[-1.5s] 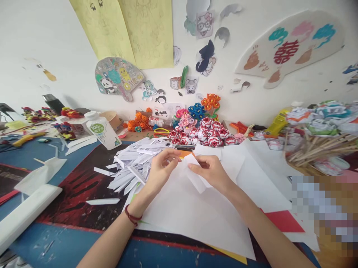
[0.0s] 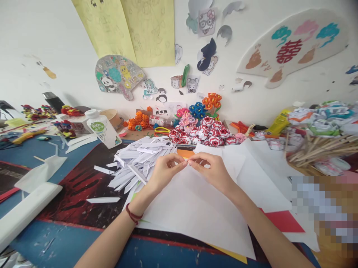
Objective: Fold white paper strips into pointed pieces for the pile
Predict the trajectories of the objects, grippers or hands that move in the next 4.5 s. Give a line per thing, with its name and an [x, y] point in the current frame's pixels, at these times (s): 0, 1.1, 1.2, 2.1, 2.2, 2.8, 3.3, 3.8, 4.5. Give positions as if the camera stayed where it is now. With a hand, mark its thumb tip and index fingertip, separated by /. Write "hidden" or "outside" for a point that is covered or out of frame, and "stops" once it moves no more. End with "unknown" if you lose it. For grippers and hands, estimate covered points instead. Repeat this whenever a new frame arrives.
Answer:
small folded white paper strip: [195, 168] [198, 171] [198, 171] [195, 170] [196, 172] [196, 172] [197, 172] [195, 172] [192, 156]
left hand: [188, 162]/[186, 165] [180, 164]/[185, 165] [180, 168]/[185, 166] [183, 163]/[184, 169] [184, 164]/[184, 169] [185, 163]/[186, 165] [184, 163]/[185, 168] [182, 162]/[183, 168] [181, 154]/[177, 157]
right hand: [191, 161]/[187, 161] [206, 156]/[207, 162] [200, 159]/[201, 161] [190, 164]/[190, 161] [188, 165]/[189, 166] [189, 164]/[186, 163] stops

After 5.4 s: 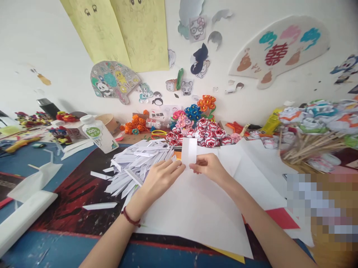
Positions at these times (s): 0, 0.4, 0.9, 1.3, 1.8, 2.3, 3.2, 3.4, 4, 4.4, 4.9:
small folded white paper strip: [189, 153] [183, 153] [184, 149] [186, 151] [188, 154] [190, 152] [190, 151] [190, 152] [190, 152] [191, 157] [182, 175]
left hand: [178, 171]/[185, 169] [179, 168]/[184, 169] [179, 163]/[179, 162] [180, 164]/[180, 164] [181, 166]/[181, 166] [183, 164]/[181, 162] [184, 165]/[183, 174] [185, 166]/[182, 176] [182, 164]/[181, 170] [183, 166]/[183, 174] [175, 162]/[176, 165]
right hand: [188, 166]/[191, 169] [187, 164]/[188, 170] [187, 163]/[185, 168] [185, 166]/[182, 166] [185, 167]/[183, 169] [186, 167]/[184, 166] [186, 165]/[186, 167] [187, 164]/[186, 167] [187, 165]/[186, 166] [189, 159]/[186, 161] [180, 169]/[177, 168]

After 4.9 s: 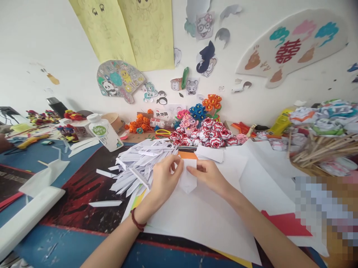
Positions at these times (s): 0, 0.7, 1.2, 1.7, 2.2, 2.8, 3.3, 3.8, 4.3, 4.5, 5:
small folded white paper strip: [188, 176] [194, 170] [194, 171] [193, 172] [194, 173] [196, 173] [196, 173] [196, 172] [197, 171] [198, 170] [192, 155]
left hand: [182, 162]/[182, 165] [184, 159]/[183, 160] [184, 161]/[183, 162] [186, 162]/[185, 164] [185, 162]/[185, 164] [186, 161]/[186, 164] [185, 161]/[186, 166] [186, 165]/[185, 173] [187, 165]/[184, 173] [186, 163]/[186, 168] [184, 158]/[180, 160]
right hand: [187, 169]/[183, 168] [190, 165]/[196, 174] [190, 167]/[189, 171] [189, 168]/[190, 174] [189, 168]/[188, 172] [190, 168]/[199, 177] [190, 168]/[196, 177] [192, 167]/[207, 174] [192, 165]/[204, 174] [192, 166]/[200, 174] [193, 162]/[190, 160]

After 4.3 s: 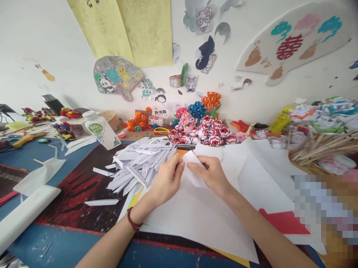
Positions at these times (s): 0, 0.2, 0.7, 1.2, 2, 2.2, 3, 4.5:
small folded white paper strip: [195, 169] [195, 169] [190, 153] [187, 153] [190, 154] [188, 154] [189, 152] [191, 154]
left hand: [184, 163]/[181, 171] [184, 161]/[183, 166] [181, 157]/[177, 158] [190, 164]/[187, 167] [181, 169]/[188, 170] [184, 167]/[187, 168] [184, 163]/[185, 164] [186, 161]/[183, 165]
right hand: [190, 163]/[201, 172] [189, 164]/[197, 172] [190, 160]/[187, 159] [191, 158]/[191, 162] [191, 164]/[197, 171] [190, 163]/[195, 171] [188, 165]/[186, 166] [190, 164]/[189, 166]

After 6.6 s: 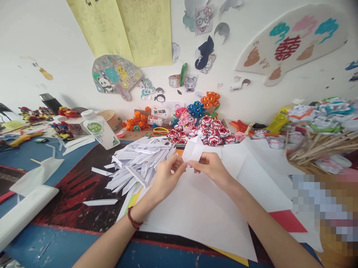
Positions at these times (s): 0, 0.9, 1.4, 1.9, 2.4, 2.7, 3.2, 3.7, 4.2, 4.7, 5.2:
small folded white paper strip: [193, 151] [192, 153] [191, 165] [188, 168] stops
left hand: [187, 163]/[185, 168] [182, 160]/[182, 164] [178, 162]/[180, 166] [177, 167]/[179, 166] [180, 169]/[181, 168] stops
right hand: [189, 162]/[189, 164] [188, 165]/[187, 165] [194, 157]/[193, 158] [193, 165]/[196, 169] [195, 166]/[193, 165] [197, 171]/[194, 167] [196, 167]/[194, 166] [196, 170]/[194, 167] [197, 168]/[197, 171] [197, 166]/[195, 169] [199, 165]/[198, 171]

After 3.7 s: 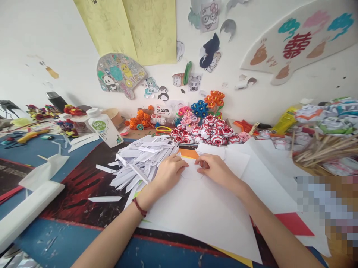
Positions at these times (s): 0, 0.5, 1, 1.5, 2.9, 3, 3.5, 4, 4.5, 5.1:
left hand: [183, 167]/[188, 168] [184, 167]/[190, 169] [183, 168]/[188, 170] [185, 169]/[188, 169] [187, 173]/[185, 176] [188, 174]/[185, 177] [186, 176]/[184, 177] [184, 174]/[185, 174] [188, 169]/[188, 168] [185, 165]/[185, 168]
right hand: [200, 169]/[197, 166] [200, 168]/[200, 171] [201, 165]/[198, 168] [203, 164]/[202, 170] [199, 170]/[199, 175] [199, 170]/[199, 176] [199, 169]/[200, 175] [207, 169]/[197, 172] [202, 166]/[199, 167] [198, 166]/[198, 170]

